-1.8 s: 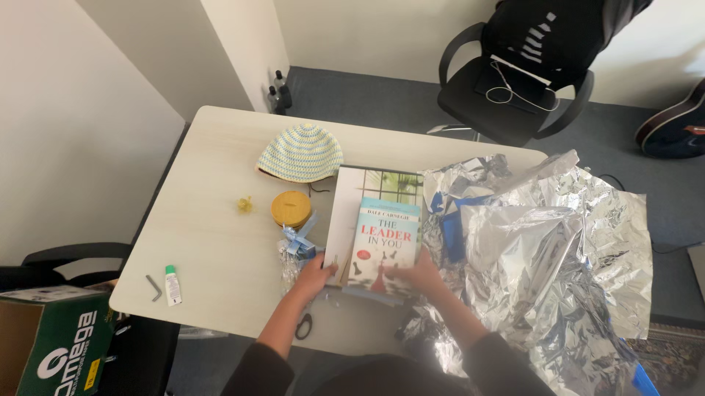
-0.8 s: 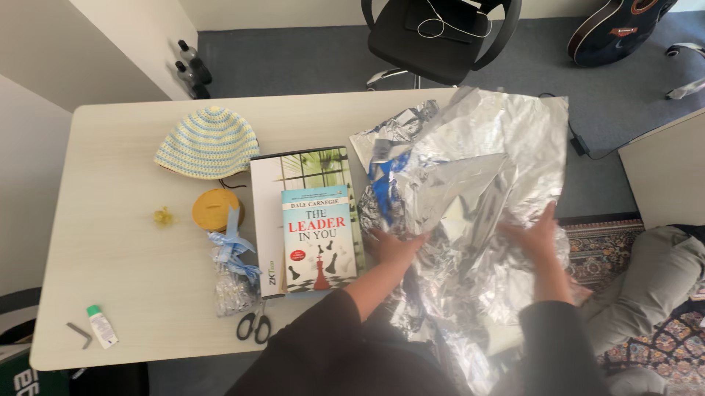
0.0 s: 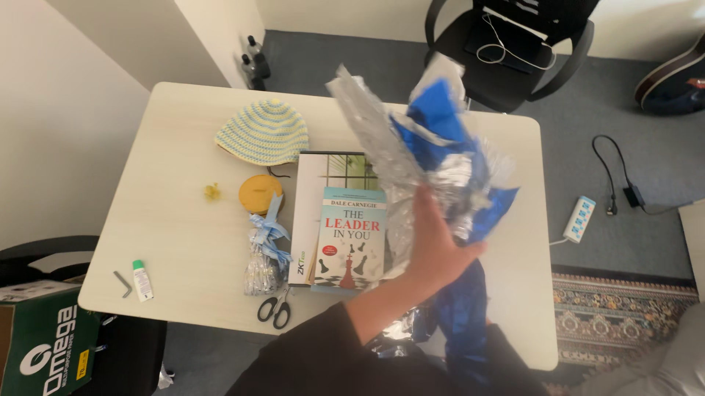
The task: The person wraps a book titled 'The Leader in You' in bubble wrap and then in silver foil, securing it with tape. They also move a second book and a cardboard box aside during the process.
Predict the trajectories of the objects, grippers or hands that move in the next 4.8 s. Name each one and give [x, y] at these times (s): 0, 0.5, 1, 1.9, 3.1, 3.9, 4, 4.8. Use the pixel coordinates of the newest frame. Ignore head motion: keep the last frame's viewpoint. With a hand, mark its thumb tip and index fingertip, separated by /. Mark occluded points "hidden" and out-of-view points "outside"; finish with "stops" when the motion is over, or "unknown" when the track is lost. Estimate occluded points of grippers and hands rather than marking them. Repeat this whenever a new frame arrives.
silver foil wrapping sheet: [408, 165] [441, 162] [449, 187] [449, 195] [437, 164] [452, 146] [448, 142] [469, 99]
pile of blue and silver foil sheets: [454, 220] [456, 252] [449, 283] [443, 298] [459, 208] [506, 142] [509, 135] [461, 217]
left hand: [486, 239]/[424, 180] [428, 253]/[441, 217] [426, 270]/[430, 252] [382, 309]/[427, 300] [425, 197]/[416, 205] [388, 224]/[380, 197] [344, 226]/[319, 202] [323, 233]/[297, 210]
right hand: [456, 249]/[466, 242] [510, 233]/[516, 213] [424, 244]/[411, 218] [429, 241]/[412, 216] [416, 261]/[426, 212] [462, 178]/[485, 141] [466, 171]/[489, 139] [430, 215]/[449, 207]

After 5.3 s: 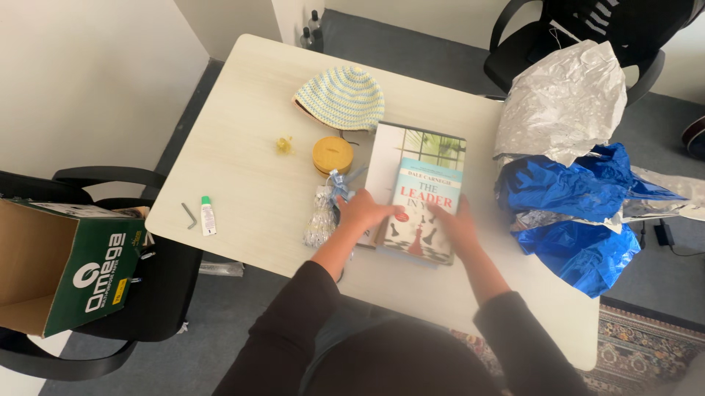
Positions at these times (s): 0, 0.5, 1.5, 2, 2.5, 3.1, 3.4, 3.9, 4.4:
stack of books topped by 'The Leader in You': [424, 209] [436, 223] [403, 212] [399, 210] [430, 216] [419, 217] [408, 221] [425, 200] [421, 211]
white and green ZKTeco box: [411, 187] [419, 199] [386, 188] [385, 186] [407, 189] [414, 180] stops
silver and light blue ribbon bundle: [327, 209] [337, 205] [268, 180] [256, 187] stops
left hand: [404, 215]/[371, 205] [349, 230]/[331, 198] [265, 199]/[284, 187] [364, 204]/[346, 178] [378, 206]/[355, 190] [402, 228]/[388, 209] [407, 214]/[390, 213] [409, 215]/[405, 179] [414, 228]/[403, 192]
right hand: [432, 207]/[451, 197] [444, 219]/[455, 209] [410, 207]/[427, 195] [407, 206]/[429, 195] [443, 214]/[446, 211] [423, 230]/[442, 225] [415, 233]/[439, 219] [422, 219]/[442, 192] [416, 232]/[432, 209]

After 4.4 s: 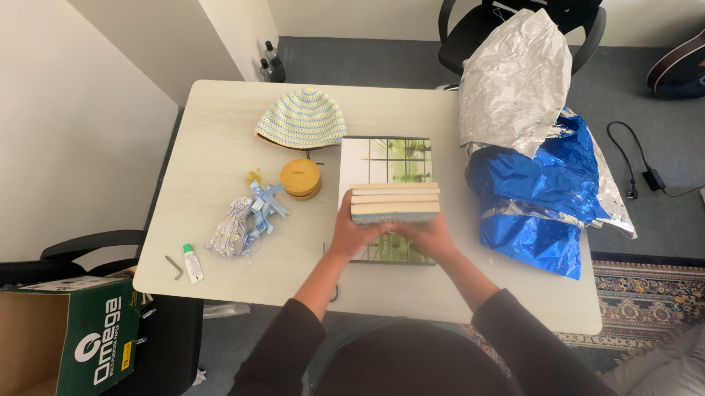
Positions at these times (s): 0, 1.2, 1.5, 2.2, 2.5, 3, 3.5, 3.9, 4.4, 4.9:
stack of books topped by 'The Leader in You': [394, 205] [425, 230] [429, 216] [331, 159] [268, 144] [305, 168] [378, 211] [393, 220] [395, 223] [394, 247]
white and green ZKTeco box: [384, 181] [387, 194] [387, 166] [199, 130] [171, 128] [196, 139] [182, 129] stops
left hand: [389, 223]/[371, 191] [365, 234]/[349, 225] [354, 212]/[331, 193] [170, 180]/[167, 179] [138, 163]/[137, 164] [159, 167]/[153, 160] [338, 207]/[330, 199] [375, 229]/[371, 229] [379, 235]/[375, 230] [428, 173]/[422, 157]
right hand: [395, 226]/[405, 201] [431, 230]/[428, 227] [436, 218]/[431, 212] [341, 154]/[335, 153] [276, 138]/[274, 140] [314, 163]/[312, 166] [387, 209]/[388, 206] [400, 219]/[405, 219] [404, 227]/[415, 225] [474, 165]/[489, 146]

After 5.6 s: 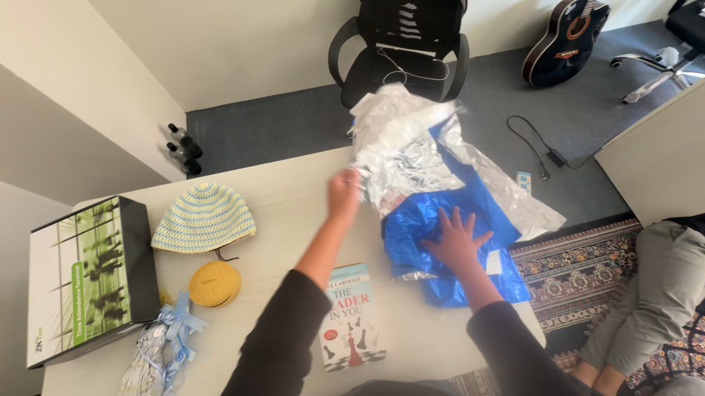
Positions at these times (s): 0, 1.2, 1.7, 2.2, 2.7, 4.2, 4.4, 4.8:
stack of books topped by 'The Leader in You': [349, 317] [349, 317] [349, 317] [349, 317] hidden [364, 370] [341, 390] [301, 381]
silver foil wrapping sheet: [402, 145] [357, 221] [321, 245] [308, 276] [294, 286] [280, 291] stops
pile of blue and silver foil sheets: [463, 225] [455, 186] [443, 270] stops
left hand: [357, 169]/[361, 180] [222, 278]/[231, 270] [191, 320]/[203, 302] [178, 378]/[132, 394] [345, 362]/[324, 313] [337, 366]/[350, 364] outside/[321, 381] outside/[280, 385]
right hand: [421, 245]/[441, 210] [473, 247]/[464, 229] [468, 259]/[473, 238] [440, 255]/[445, 227] [355, 326]/[352, 307] [395, 341]/[402, 355] [383, 356]/[382, 349] [339, 377]/[335, 321]

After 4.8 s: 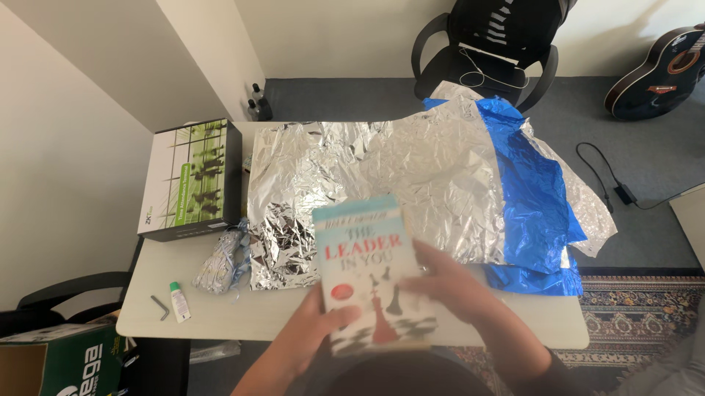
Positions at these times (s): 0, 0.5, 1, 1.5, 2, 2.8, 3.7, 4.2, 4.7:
stack of books topped by 'The Leader in You': [372, 275] [388, 202] [395, 211] [393, 222] [403, 233] [388, 236] [401, 258] [393, 249] [388, 246]
silver foil wrapping sheet: [377, 189] [377, 189] [377, 189] [377, 189] [373, 207] [369, 244] stops
left hand: [356, 311]/[352, 278] [384, 223]/[369, 200] [389, 233]/[366, 199] [389, 239]/[371, 210] [369, 285]/[359, 247] [386, 253]/[365, 232] [402, 276]/[375, 252] [391, 235]/[371, 233] [372, 233]/[367, 237]
right hand: [404, 282]/[402, 244] [403, 224]/[414, 195] [395, 232]/[412, 202] [399, 239]/[410, 216] [416, 224]/[419, 216] [407, 251]/[412, 223] [411, 273]/[416, 244] [408, 236]/[407, 234] [392, 225]/[400, 237]

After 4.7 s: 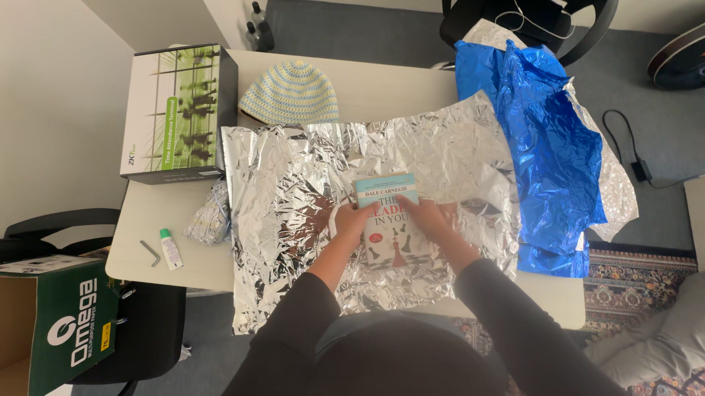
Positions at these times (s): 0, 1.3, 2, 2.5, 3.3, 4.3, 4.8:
silver foil wrapping sheet: [372, 212] [334, 226] [330, 219] [332, 217] [329, 219] stops
left hand: [377, 205]/[371, 208] [356, 218]/[361, 218] [341, 200]/[332, 198] [372, 205]/[362, 177] [372, 218]/[357, 213] [377, 220]/[362, 226] [382, 217]/[356, 220]
right hand: [399, 198]/[406, 210] [414, 230]/[409, 215] [371, 260]/[378, 220] [365, 269]/[376, 219] [366, 261]/[403, 209] [404, 221]/[407, 226] [399, 223]/[401, 220]

